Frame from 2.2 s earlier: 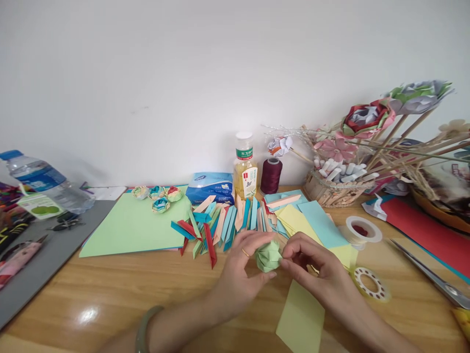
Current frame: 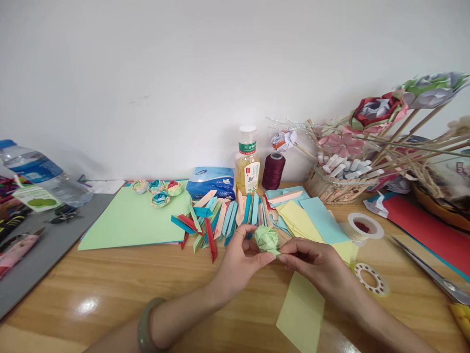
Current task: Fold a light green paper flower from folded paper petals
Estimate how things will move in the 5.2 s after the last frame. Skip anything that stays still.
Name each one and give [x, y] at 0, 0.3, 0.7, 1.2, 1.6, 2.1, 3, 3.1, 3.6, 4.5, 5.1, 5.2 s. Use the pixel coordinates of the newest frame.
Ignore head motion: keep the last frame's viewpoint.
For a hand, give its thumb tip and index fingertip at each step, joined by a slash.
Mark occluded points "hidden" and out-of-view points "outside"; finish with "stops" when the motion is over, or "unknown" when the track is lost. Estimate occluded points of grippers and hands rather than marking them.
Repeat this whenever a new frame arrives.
light green paper flower: [267, 240] [268, 241] [269, 242] [268, 240] [268, 242] [272, 243] [265, 246] [266, 249] [265, 251] [265, 251] [270, 252] [272, 254]
left hand: [275, 254]/[260, 232] [277, 256]/[260, 232] [276, 256]/[261, 234] [275, 254]/[259, 232] [275, 256]/[260, 236] [265, 241]/[263, 231] [275, 262]/[265, 228] [274, 259]/[270, 234] [265, 239]/[269, 235] [260, 234]/[270, 233] [256, 231]/[276, 229] [254, 229]/[278, 230]
right hand: [277, 254]/[279, 264] [274, 258]/[279, 265] [274, 259]/[282, 268] [277, 257]/[279, 267] [275, 259]/[279, 268] [281, 257]/[286, 267] [276, 250]/[278, 254] [278, 249]/[278, 255] [279, 253]/[282, 260] [278, 250]/[283, 260] [286, 248]/[279, 244] [286, 246]/[280, 248]

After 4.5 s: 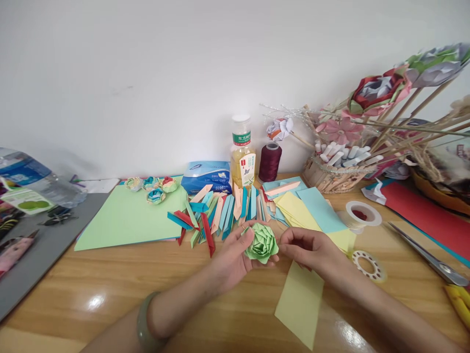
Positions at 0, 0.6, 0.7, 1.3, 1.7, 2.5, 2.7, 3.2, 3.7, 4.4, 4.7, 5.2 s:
light green paper flower: [261, 243] [267, 244] [269, 246] [276, 261] [274, 248] [271, 248] [270, 248] [272, 251] [273, 252] [271, 250] [266, 244] [267, 244]
left hand: [256, 227]/[267, 225] [252, 224]/[273, 221] [250, 222]/[275, 222] [265, 238]/[280, 233] [279, 266]/[275, 229] [277, 263]/[278, 240] [274, 262]/[276, 238] [277, 264]/[284, 253] [275, 262]/[283, 261] [273, 260]/[283, 259] [268, 257]/[280, 257] [267, 259]/[277, 257]
right hand: [275, 242]/[281, 252] [283, 240]/[277, 235] [283, 238]/[277, 240] [282, 235]/[275, 244] [286, 233]/[291, 249] [288, 236]/[291, 251] [284, 241]/[287, 260] [281, 247]/[285, 256] [285, 251]/[284, 257] [282, 248]/[283, 256] [284, 246]/[284, 258] [282, 242]/[283, 254]

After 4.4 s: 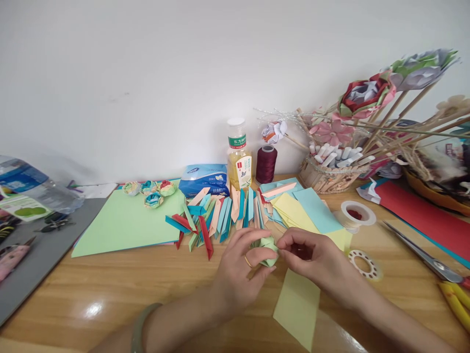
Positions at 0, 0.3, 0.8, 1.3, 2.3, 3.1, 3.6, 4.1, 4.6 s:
light green paper flower: [267, 251] [263, 246] [264, 246] [264, 245] [266, 243] [264, 242] [264, 242] [263, 243] [266, 257]
left hand: [270, 262]/[279, 260] [265, 259]/[276, 258] [264, 260]/[274, 258] [264, 261]/[275, 260] [271, 258]/[267, 228] [269, 256]/[264, 230] [270, 257]/[265, 232] [271, 257]/[265, 235] [260, 239]/[270, 240]
right hand: [278, 250]/[279, 257] [280, 247]/[281, 259] [278, 243]/[279, 255] [272, 249]/[279, 258] [275, 240]/[279, 256] [272, 249]/[281, 260] [272, 252]/[277, 260] [267, 253]/[280, 263] [283, 243]/[277, 239]

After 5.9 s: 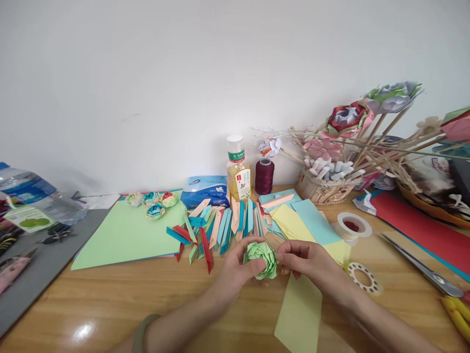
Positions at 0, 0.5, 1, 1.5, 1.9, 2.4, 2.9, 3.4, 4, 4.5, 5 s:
light green paper flower: [261, 260] [258, 256] [257, 255] [259, 257] [263, 258] [265, 259] [262, 259] [262, 264] [264, 267] [279, 272] [270, 259]
left hand: [267, 257]/[262, 244] [258, 243]/[256, 243] [253, 242]/[255, 240] [250, 243]/[256, 239] [260, 256]/[258, 242] [270, 270]/[263, 246] [273, 278]/[261, 245] [276, 288]/[263, 249] [285, 295]/[266, 251] [262, 250]/[279, 256] [268, 260]/[268, 244]
right hand: [272, 252]/[277, 262] [271, 258]/[277, 260] [271, 253]/[276, 260] [274, 264]/[282, 278] [278, 250]/[283, 249] [280, 255]/[277, 259] [275, 265]/[274, 255] [285, 260]/[274, 256] [280, 256]/[277, 268] [282, 255]/[278, 264] [283, 261]/[272, 265]

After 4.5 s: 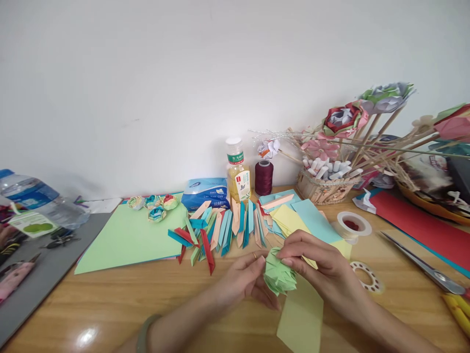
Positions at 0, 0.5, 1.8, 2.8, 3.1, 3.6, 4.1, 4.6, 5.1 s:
light green paper flower: [279, 272] [270, 259] [263, 252] [262, 251] [264, 253] stops
left hand: [262, 250]/[279, 256] [268, 260]/[268, 245] [268, 265]/[256, 239] [266, 263]/[254, 240] [269, 267]/[257, 242] [268, 265]/[256, 240] [269, 266]/[258, 240] [270, 265]/[257, 240] [267, 262]/[256, 236]
right hand: [282, 255]/[278, 263] [283, 261]/[272, 265] [277, 257]/[270, 261] [274, 253]/[270, 261] [272, 260]/[276, 265] [276, 258]/[271, 263] stops

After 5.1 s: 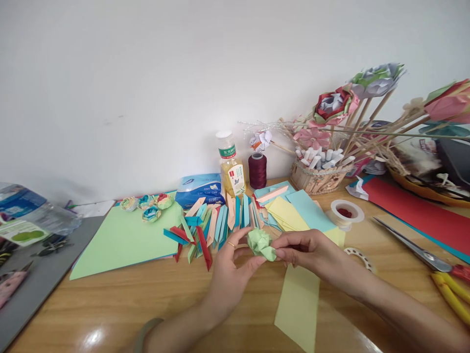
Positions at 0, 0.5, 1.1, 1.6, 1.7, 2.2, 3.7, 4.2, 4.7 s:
left hand: [263, 254]/[252, 229] [263, 255]/[254, 230] [264, 258]/[255, 233] [261, 256]/[251, 232] [261, 256]/[251, 232] [265, 260]/[254, 234] [269, 264]/[257, 235] [269, 264]/[258, 235] [268, 259]/[259, 231]
right hand: [271, 252]/[267, 258] [269, 252]/[268, 255] [276, 254]/[267, 259] [270, 253]/[259, 255] [270, 253]/[259, 254] [268, 254]/[266, 260] [270, 257]/[274, 267] [269, 261]/[274, 267] [269, 254]/[271, 263]

